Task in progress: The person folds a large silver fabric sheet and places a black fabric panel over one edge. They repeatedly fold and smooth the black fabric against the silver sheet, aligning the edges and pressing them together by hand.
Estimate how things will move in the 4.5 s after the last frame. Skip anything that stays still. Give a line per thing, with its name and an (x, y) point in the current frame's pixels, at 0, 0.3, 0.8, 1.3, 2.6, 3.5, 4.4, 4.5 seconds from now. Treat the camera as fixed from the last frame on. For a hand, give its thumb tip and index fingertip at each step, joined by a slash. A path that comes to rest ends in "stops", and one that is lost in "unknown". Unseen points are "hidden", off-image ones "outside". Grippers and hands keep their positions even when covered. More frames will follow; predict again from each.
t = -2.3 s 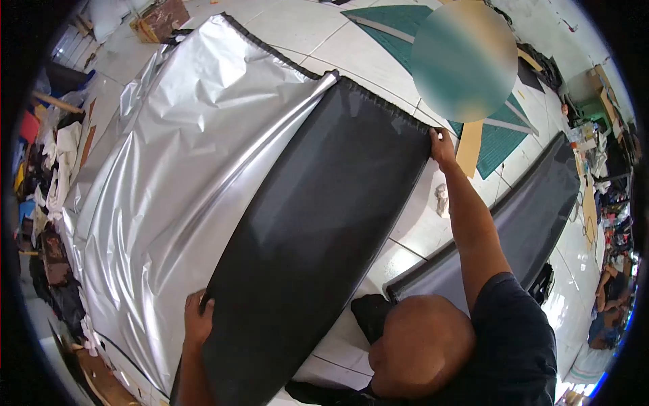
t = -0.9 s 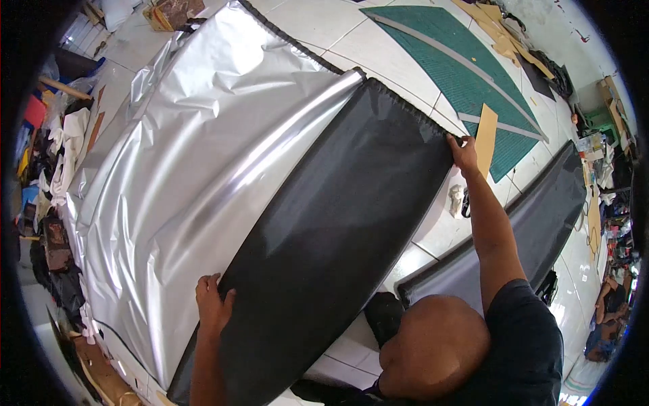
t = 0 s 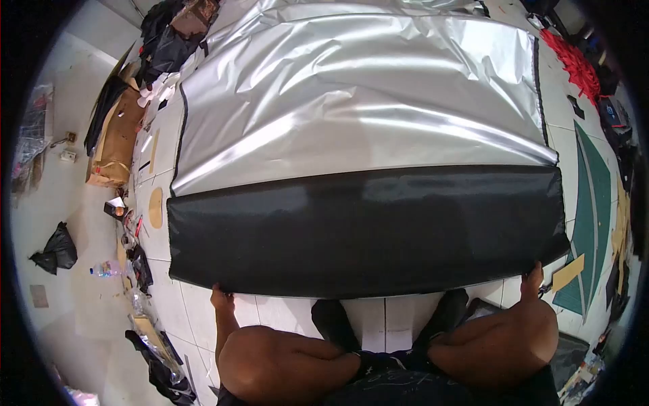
large silver fabric sheet with black backing: (365, 157) (376, 179) (386, 173) (421, 129) (386, 108) (384, 151) (466, 145) (462, 145)
left hand: (216, 282)/(221, 281) (211, 299)/(211, 297) (203, 222)/(188, 219) (288, 255)/(264, 234) (255, 225)/(234, 222) (232, 282)/(235, 276) (328, 176)/(327, 162) (328, 178)/(327, 164)
right hand: (537, 260)/(535, 259) (559, 264)/(556, 260) (555, 188)/(556, 187) (474, 245)/(490, 214) (501, 201)/(509, 195) (517, 268)/(526, 252) (565, 237)/(562, 247) (563, 240)/(563, 252)

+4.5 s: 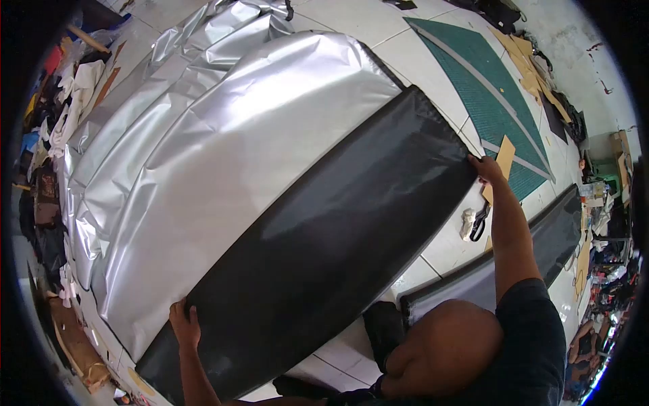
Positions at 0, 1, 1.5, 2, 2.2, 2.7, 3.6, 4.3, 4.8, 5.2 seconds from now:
large silver fabric sheet with black backing: (264, 188) (206, 270) (199, 315) (208, 241) (199, 229) (188, 213) (163, 264) (241, 219) (276, 189) (271, 189)
left hand: (192, 309)/(183, 298) outside (157, 394)/(156, 391) (230, 374)/(202, 371) (219, 370)/(194, 366) (209, 354)/(187, 351) (180, 395)/(177, 388) (194, 394)/(192, 399) (262, 246)/(241, 229) (273, 231)/(250, 215)
right hand: (469, 156)/(479, 165) (458, 202)/(456, 199) (415, 124)/(414, 121) (350, 276)/(348, 243) (341, 269)/(338, 233) (319, 244)/(312, 209) (420, 150)/(411, 146) (450, 207)/(449, 211) (409, 100)/(411, 95) (374, 82)/(381, 81)

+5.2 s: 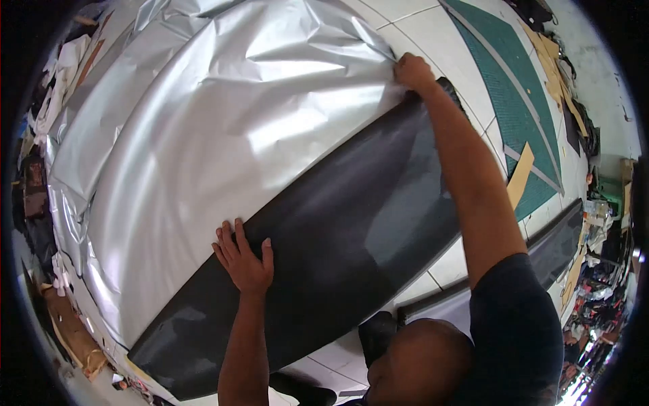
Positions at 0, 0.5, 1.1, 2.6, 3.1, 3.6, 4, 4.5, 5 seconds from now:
large silver fabric sheet with black backing: (264, 188) (268, 184) (262, 194) (206, 324) (179, 303) (187, 238) (165, 214) (139, 248) (162, 271)
left hand: (265, 239)/(238, 221) (263, 239)/(237, 219) (266, 242)/(236, 222) outside (189, 378)/(171, 382) (218, 372)/(194, 367) (205, 353)/(182, 347) (185, 373)/(193, 369) (202, 386)/(198, 379)
right hand: (397, 63)/(404, 61) (418, 53)/(429, 53) (470, 103)/(474, 106) (525, 227)/(519, 212) (349, 264)/(355, 237) (334, 295)/(326, 265) (305, 269)/(292, 229) (381, 207)/(386, 210) (433, 188)/(424, 183)

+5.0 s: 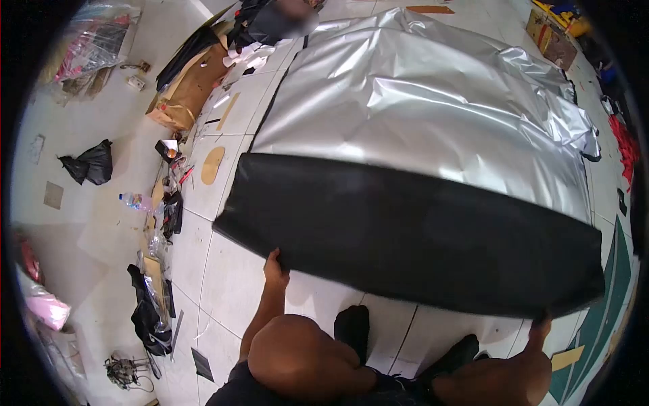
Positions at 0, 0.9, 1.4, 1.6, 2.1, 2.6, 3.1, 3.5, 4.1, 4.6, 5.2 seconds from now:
large silver fabric sheet with black backing: (416, 167) (383, 174) (369, 175) (372, 181) (441, 192) (506, 210) (516, 214) (530, 218) (542, 229) (533, 225) (453, 200)
left hand: (277, 248)/(279, 241) (222, 237)/(216, 243) (220, 233)/(221, 244) (223, 241)/(220, 251) (265, 268)/(271, 267) (271, 239)/(261, 236) (432, 210)/(433, 191) (431, 213)/(431, 194) (439, 204)/(439, 197) (439, 205)/(437, 196) (256, 272)/(258, 285)
right hand: (549, 308)/(545, 304) (515, 239)/(519, 219) (517, 218)/(515, 213) (518, 221)/(516, 217) (543, 296)/(553, 299) (558, 333)/(551, 338) (585, 308)/(589, 311) (580, 233)/(586, 234) (573, 341)/(566, 344) (571, 336)/(566, 345) (524, 343)/(517, 346)

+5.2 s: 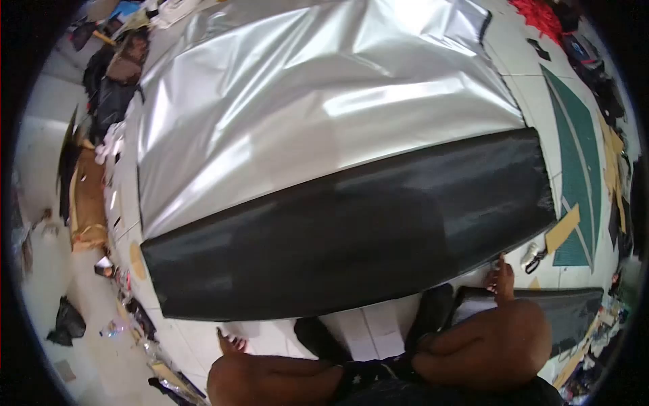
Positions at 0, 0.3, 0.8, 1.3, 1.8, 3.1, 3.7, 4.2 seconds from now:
large silver fabric sheet with black backing: (330, 162) (317, 167) (310, 197) (352, 142) (347, 117) (328, 161) stops
left hand: (217, 329)/(229, 335) (198, 313)/(202, 311) (169, 321)/(163, 318) (249, 302)/(226, 289) (254, 286)/(232, 271) (186, 319)/(182, 316) (182, 304)/(181, 304) (224, 326)/(216, 319)
right hand: (499, 255)/(493, 259) (513, 254)/(511, 253) (561, 196)/(553, 196) (461, 241)/(482, 213) (446, 230)/(457, 200) (475, 168)/(478, 161) (423, 139)/(423, 131) (511, 223)/(522, 227)

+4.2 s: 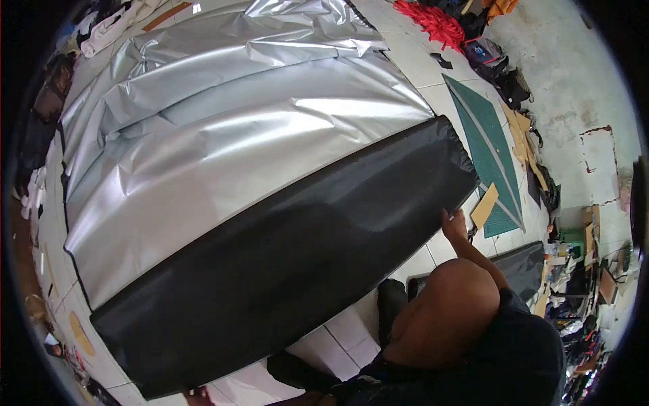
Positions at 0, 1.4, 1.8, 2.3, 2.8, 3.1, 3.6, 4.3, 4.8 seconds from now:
large silver fabric sheet with black backing: (264, 188) (249, 171) (264, 139) (261, 122) (219, 136) (202, 152) (223, 195) (204, 216) (203, 226)
left hand: (195, 387)/(184, 382) (123, 319)/(112, 322) (209, 322)/(181, 314) (193, 294)/(170, 285) (149, 318)/(147, 313) (148, 323)/(147, 319) (158, 383)/(164, 379) (143, 385)/(150, 386) (150, 387)/(159, 401)
right hand: (440, 211)/(450, 212) (429, 142)/(431, 130) (384, 210)/(388, 183) (370, 196)/(373, 170) (402, 168)/(398, 170) (419, 164)/(413, 162) (446, 194)/(443, 195) (330, 154)/(322, 145) (339, 156)/(330, 145)

